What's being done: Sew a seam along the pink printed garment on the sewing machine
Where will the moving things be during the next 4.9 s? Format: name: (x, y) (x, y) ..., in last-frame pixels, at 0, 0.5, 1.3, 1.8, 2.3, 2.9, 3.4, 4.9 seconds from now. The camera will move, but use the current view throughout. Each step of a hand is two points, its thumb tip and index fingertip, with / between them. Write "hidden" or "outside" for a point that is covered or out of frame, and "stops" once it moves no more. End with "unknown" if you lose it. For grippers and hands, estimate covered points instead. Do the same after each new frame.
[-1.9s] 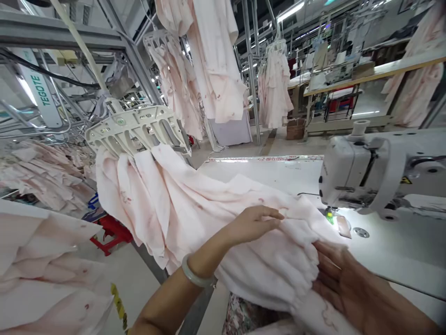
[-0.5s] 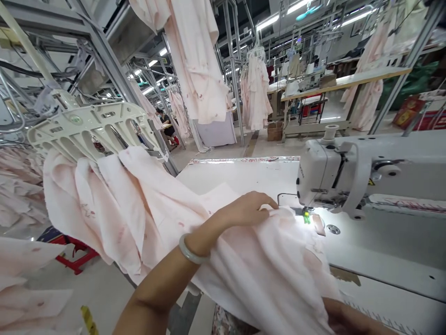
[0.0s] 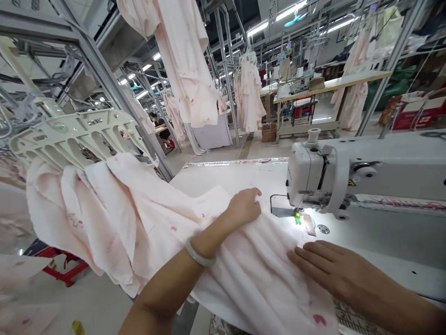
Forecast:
pink printed garment: (237, 256) (245, 254) (248, 247) (236, 227) (232, 227) (233, 227) (232, 223) (233, 235)
left hand: (254, 203)/(259, 197) (284, 227)/(283, 228) (293, 214)/(288, 218) (294, 230)/(293, 232) (294, 226)/(292, 228) (291, 225)/(289, 226) (286, 219)/(286, 222) (301, 267)/(308, 263)
right hand: (310, 262)/(286, 261) (328, 266)/(304, 266) (319, 255)/(299, 240) (322, 253)/(300, 252) (322, 249)/(300, 239) (321, 245)/(301, 241) (314, 242)/(294, 227) (325, 272)/(330, 281)

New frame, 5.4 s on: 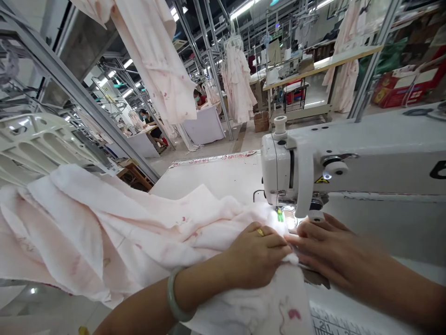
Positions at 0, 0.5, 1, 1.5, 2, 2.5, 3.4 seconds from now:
pink printed garment: (209, 237) (205, 234) (200, 224) (205, 231) stops
left hand: (283, 260)/(289, 253) (281, 257)/(288, 232) (252, 216)/(260, 218) (278, 236)/(282, 241) (272, 247)/(273, 254) (270, 244)/(282, 250) (276, 246)/(282, 255)
right hand: (295, 252)/(290, 252) (300, 246)/(294, 251) (289, 247)/(283, 245) (282, 254)/(284, 258) (300, 265)/(297, 268) (295, 262)/(291, 264) (296, 265)/(293, 266)

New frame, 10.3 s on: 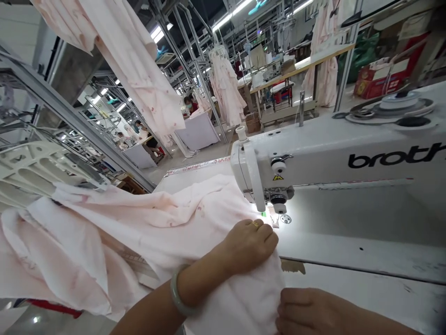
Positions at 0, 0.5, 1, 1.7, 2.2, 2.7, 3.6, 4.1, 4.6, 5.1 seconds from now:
pink printed garment: (199, 228) (201, 229) (199, 228) (196, 230) (200, 223) (198, 220) (199, 215) (201, 211) (199, 210) (196, 211)
left hand: (264, 235)/(265, 244) (267, 235)/(270, 225) (254, 238)/(266, 226) (240, 232)/(248, 230) (264, 241)/(271, 228) (268, 239)/(264, 243) (261, 234)/(270, 228) (260, 228)/(258, 232) (251, 222)/(243, 235) (267, 242)/(257, 233)

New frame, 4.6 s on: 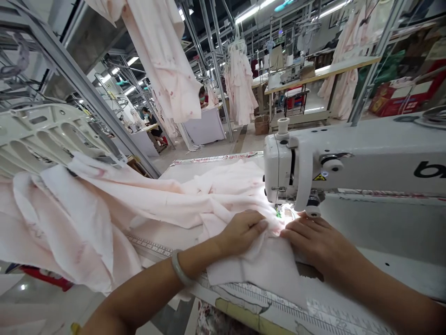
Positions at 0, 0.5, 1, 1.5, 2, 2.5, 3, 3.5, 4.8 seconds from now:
pink printed garment: (213, 203) (209, 204) (209, 205) (207, 201) (207, 194) stops
left hand: (269, 222)/(258, 234) (281, 244)/(272, 234) (284, 247)/(285, 242) (285, 251)/(286, 244) (278, 232)/(282, 229) (276, 237)/(282, 227) (259, 219)/(263, 227) (284, 248)/(282, 248) (280, 241)/(276, 244)

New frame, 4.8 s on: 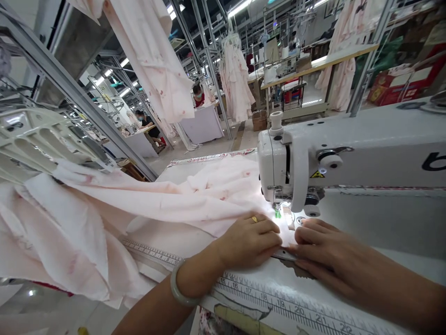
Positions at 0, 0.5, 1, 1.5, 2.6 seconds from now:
left hand: (279, 242)/(276, 244) (280, 242)/(278, 243) (277, 241)/(278, 243) (277, 235)/(280, 232) (262, 225)/(272, 219)
right hand: (291, 259)/(293, 267) (293, 261)/(300, 271) (300, 246)/(282, 241) (295, 243)/(275, 221) (291, 241)/(281, 219)

